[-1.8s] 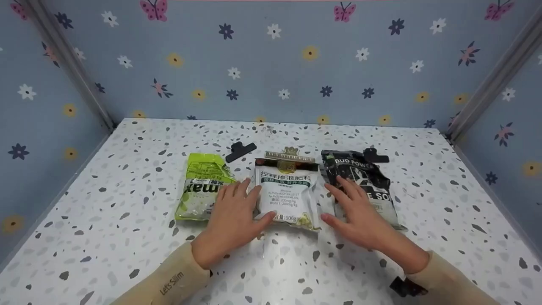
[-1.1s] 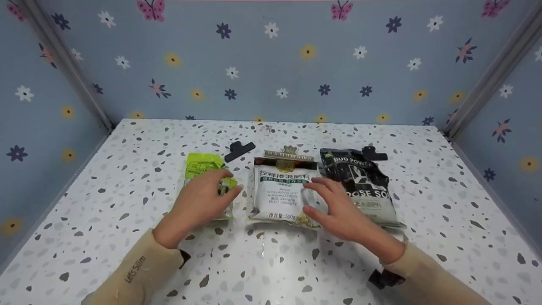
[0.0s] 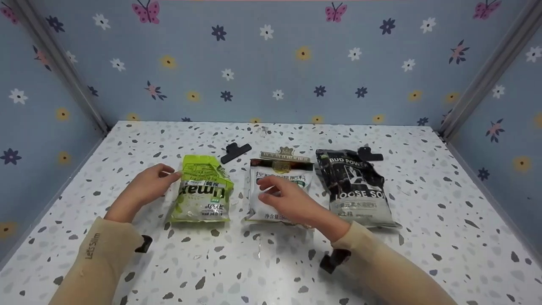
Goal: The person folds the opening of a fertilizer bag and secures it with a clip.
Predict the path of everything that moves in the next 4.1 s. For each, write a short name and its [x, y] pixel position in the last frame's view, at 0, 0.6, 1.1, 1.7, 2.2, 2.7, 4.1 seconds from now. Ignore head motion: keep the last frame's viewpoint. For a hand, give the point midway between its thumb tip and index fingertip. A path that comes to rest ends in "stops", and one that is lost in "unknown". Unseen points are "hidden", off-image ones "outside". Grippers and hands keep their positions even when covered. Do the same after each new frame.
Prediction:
left hand: [173, 167] [178, 167] [181, 166] [177, 165] [173, 159] [172, 154] [158, 154]
right hand: [251, 185] [232, 174] [221, 176] [223, 173] [227, 169] [225, 174] [217, 180]

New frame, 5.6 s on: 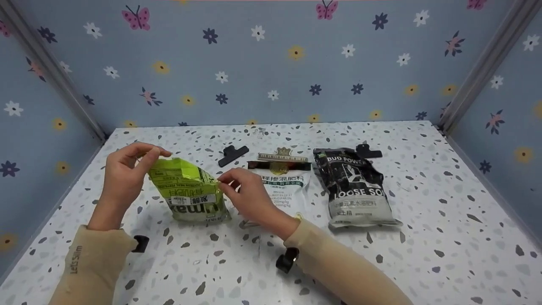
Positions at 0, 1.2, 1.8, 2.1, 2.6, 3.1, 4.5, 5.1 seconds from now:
left hand: [157, 149] [182, 155] [182, 157] [181, 160] stops
right hand: [212, 180] [208, 173] [185, 164] [186, 165] [199, 175] [207, 180] [216, 145] [211, 150]

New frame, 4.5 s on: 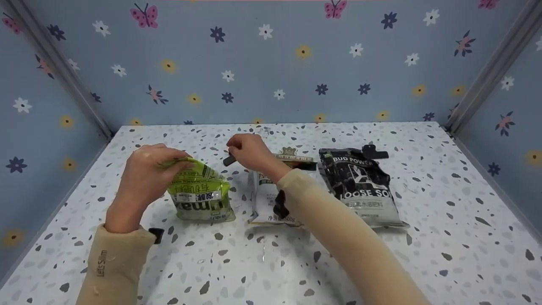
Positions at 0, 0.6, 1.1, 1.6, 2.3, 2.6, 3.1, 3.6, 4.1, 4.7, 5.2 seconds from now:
black plastic bag clip: [231, 158] hidden hidden [237, 170] [227, 163] [226, 160] [223, 155] [216, 156] [209, 164] stops
left hand: [186, 159] [187, 161] [185, 160] [186, 160] [185, 158] [187, 156] [187, 153] [187, 151] [186, 147] [183, 150] [179, 147]
right hand: [222, 144] [216, 149] [221, 151] [229, 158] [221, 161] [217, 157] [216, 148] [214, 151] [210, 159] [205, 161] [206, 164]

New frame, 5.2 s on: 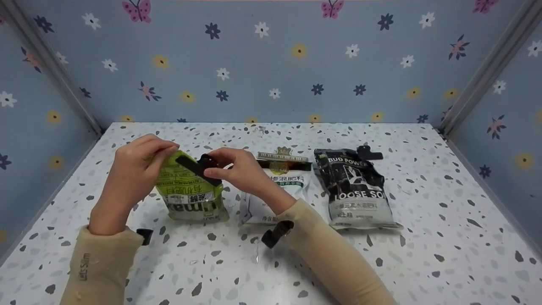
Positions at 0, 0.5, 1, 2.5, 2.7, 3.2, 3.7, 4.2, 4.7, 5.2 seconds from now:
black plastic bag clip: [201, 168] [203, 168] [208, 172] [216, 162] [215, 162] [215, 165] [214, 168] [213, 170] [215, 175] [213, 176]
left hand: [171, 146] [170, 144] [157, 137] [174, 167] [174, 170] [173, 172] [170, 169] [172, 175] stops
right hand: [200, 163] [207, 180] [208, 180] [215, 177] [214, 179] [213, 180] [214, 177] [210, 187] [210, 191] [211, 193]

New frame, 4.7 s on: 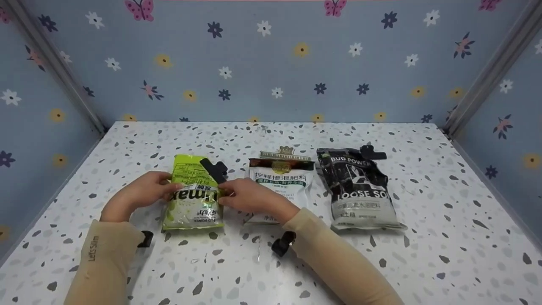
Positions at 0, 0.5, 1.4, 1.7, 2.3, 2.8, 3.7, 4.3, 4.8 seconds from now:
lime green fertilizer bag: [194, 191] [192, 192] [177, 186] stops
black plastic bag clip: [215, 170] [213, 171] [203, 167] stops
left hand: [175, 178] [173, 174] [196, 159] [222, 156] [251, 151] [247, 166] [254, 165] [251, 153] [247, 146]
right hand: [211, 189] [213, 191] [240, 170] [271, 160] [310, 153] [307, 163] [303, 164] [307, 156] [307, 154]

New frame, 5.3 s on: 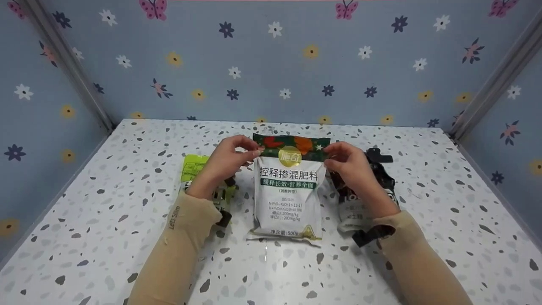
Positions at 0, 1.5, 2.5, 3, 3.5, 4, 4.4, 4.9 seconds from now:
left hand: [253, 147] [246, 143] [247, 146] [262, 148] [264, 152] stops
right hand: [318, 154] [328, 156] [330, 158] [329, 155] [331, 153] [330, 154] [329, 152] [301, 154]

